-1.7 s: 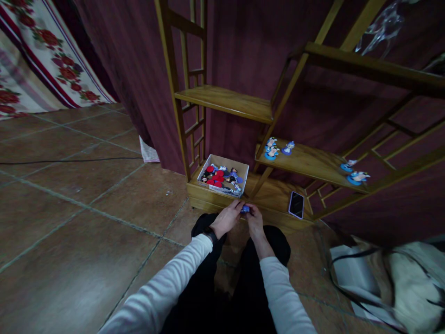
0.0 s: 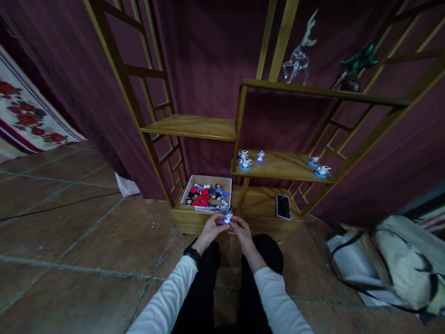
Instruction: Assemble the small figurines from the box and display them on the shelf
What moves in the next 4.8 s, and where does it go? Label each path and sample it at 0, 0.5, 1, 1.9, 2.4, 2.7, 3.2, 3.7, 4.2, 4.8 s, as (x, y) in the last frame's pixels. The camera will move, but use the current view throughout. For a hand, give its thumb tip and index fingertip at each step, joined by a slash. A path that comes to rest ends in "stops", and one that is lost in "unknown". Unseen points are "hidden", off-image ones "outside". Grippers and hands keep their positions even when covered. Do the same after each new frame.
purple and white duck figurine: (227, 218) (228, 221) (229, 220) (266, 171) (261, 164) stops
right hand: (231, 222)/(230, 219) (227, 223)/(229, 218) (230, 223)/(231, 216) (266, 173)/(269, 166) (261, 168)/(263, 157) (260, 170)/(263, 158) (261, 171)/(262, 159) (269, 164)/(270, 154) (258, 162)/(258, 152) (260, 163)/(258, 154)

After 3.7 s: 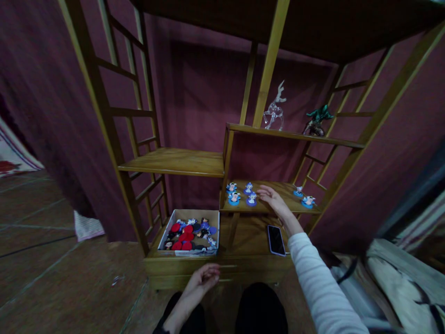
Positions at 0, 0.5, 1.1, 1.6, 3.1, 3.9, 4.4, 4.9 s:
left hand: (219, 278)/(220, 268) (219, 275)/(220, 267) (219, 276)/(220, 268) (220, 276)/(221, 268) (219, 276)/(220, 269) (205, 265)/(206, 261) (177, 224)/(178, 222) (180, 217)/(181, 215)
right hand: (259, 197)/(259, 187) (248, 194)/(247, 184) (249, 196)/(247, 185) (249, 196)/(246, 185) (250, 206)/(250, 190) (262, 225)/(263, 212) (214, 232)/(208, 231) (210, 235)/(208, 231)

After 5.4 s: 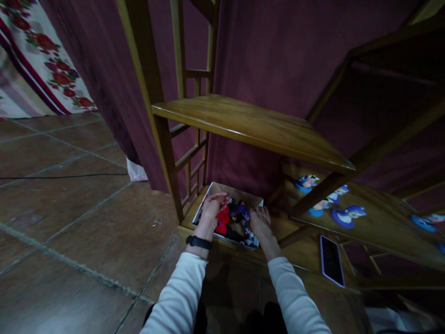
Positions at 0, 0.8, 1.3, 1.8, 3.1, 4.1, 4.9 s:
purple and white duck figurine: hidden (240, 206) (234, 205) (228, 203) (249, 208) stops
left hand: (226, 197)/(227, 195) (239, 207)/(235, 204) unknown
right hand: (250, 218)/(249, 212) (250, 205)/(246, 207) (254, 226)/(248, 222) (252, 233)/(244, 227) (250, 209)/(254, 203) stops

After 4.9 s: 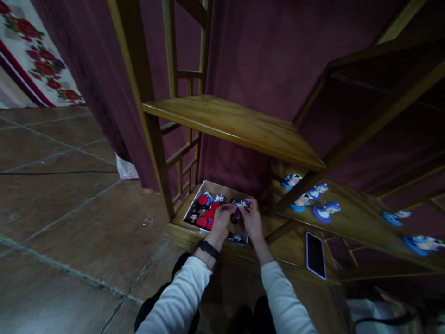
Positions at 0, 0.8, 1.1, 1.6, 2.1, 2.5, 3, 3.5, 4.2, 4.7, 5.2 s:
purple and white duck figurine: (241, 204) (237, 205) (237, 206) (241, 206) (241, 209) (241, 208) (239, 205) (244, 205) (250, 211) (253, 223) (249, 242)
left hand: (237, 207)/(234, 206) (237, 205)/(235, 205) (237, 206)/(235, 207) (240, 209)/(236, 199) (239, 208)/(238, 207) (237, 209)/(235, 208) (238, 209)/(238, 205) (238, 216)/(239, 203) (239, 218)/(243, 206) (243, 231)/(249, 220) (250, 256)/(251, 246)
right hand: (240, 207)/(244, 201) (242, 207)/(240, 207) (242, 209)/(240, 210) (241, 210)/(241, 201) (241, 212)/(237, 206) (241, 212)/(243, 199) (243, 210)/(244, 205) (242, 213)/(242, 208) (244, 214)/(245, 209) (249, 230)/(251, 222) (253, 257)/(254, 246)

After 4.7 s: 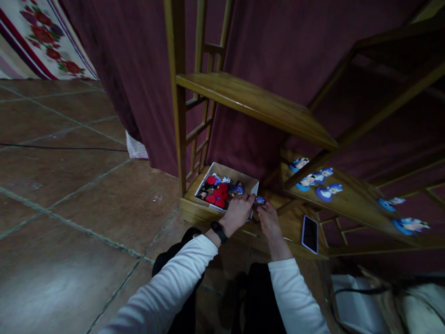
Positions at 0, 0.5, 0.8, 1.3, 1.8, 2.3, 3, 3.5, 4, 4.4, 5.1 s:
purple and white duck figurine: (259, 200) (255, 215) (244, 225) (251, 241) stops
left hand: (250, 207)/(255, 198) (256, 226)/(256, 219) (247, 234)/(243, 224) (245, 241)/(246, 239) (247, 241)/(245, 239) (246, 243)/(246, 233) (246, 243)/(245, 235) (245, 242)/(244, 234) (245, 243)/(246, 233) (245, 241)/(245, 235) (253, 255)/(247, 239)
right hand: (255, 206)/(257, 200) (259, 225)/(259, 218) (252, 234)/(251, 227) (261, 250)/(258, 244) (257, 248)/(256, 244) (258, 249)/(257, 240) (256, 250)/(255, 236) (258, 247)/(256, 238) (259, 248)/(258, 242) (259, 248)/(257, 240) (256, 254)/(255, 239)

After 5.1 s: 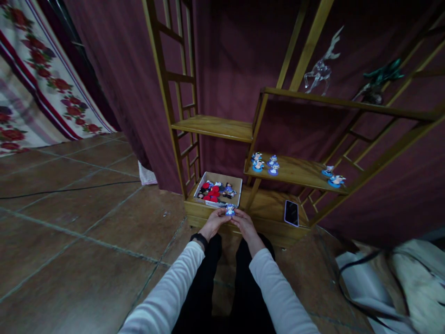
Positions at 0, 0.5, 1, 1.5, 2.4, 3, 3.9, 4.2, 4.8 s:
purple and white duck figurine: (230, 212) (230, 211) (235, 213) (237, 215) (235, 219) (235, 225) (236, 226) (236, 226) (234, 215)
left hand: (232, 219)/(229, 212) (234, 220)/(229, 213) (233, 221)/(232, 209) (232, 221)/(235, 209) (227, 220)/(236, 209) (229, 223)/(240, 214) (231, 224)/(241, 217) (231, 224)/(240, 218) (233, 221)/(236, 216)
right hand: (232, 216)/(234, 210) (233, 216)/(234, 212) (236, 217)/(239, 211) (237, 221)/(238, 211) (239, 217)/(238, 213) stops

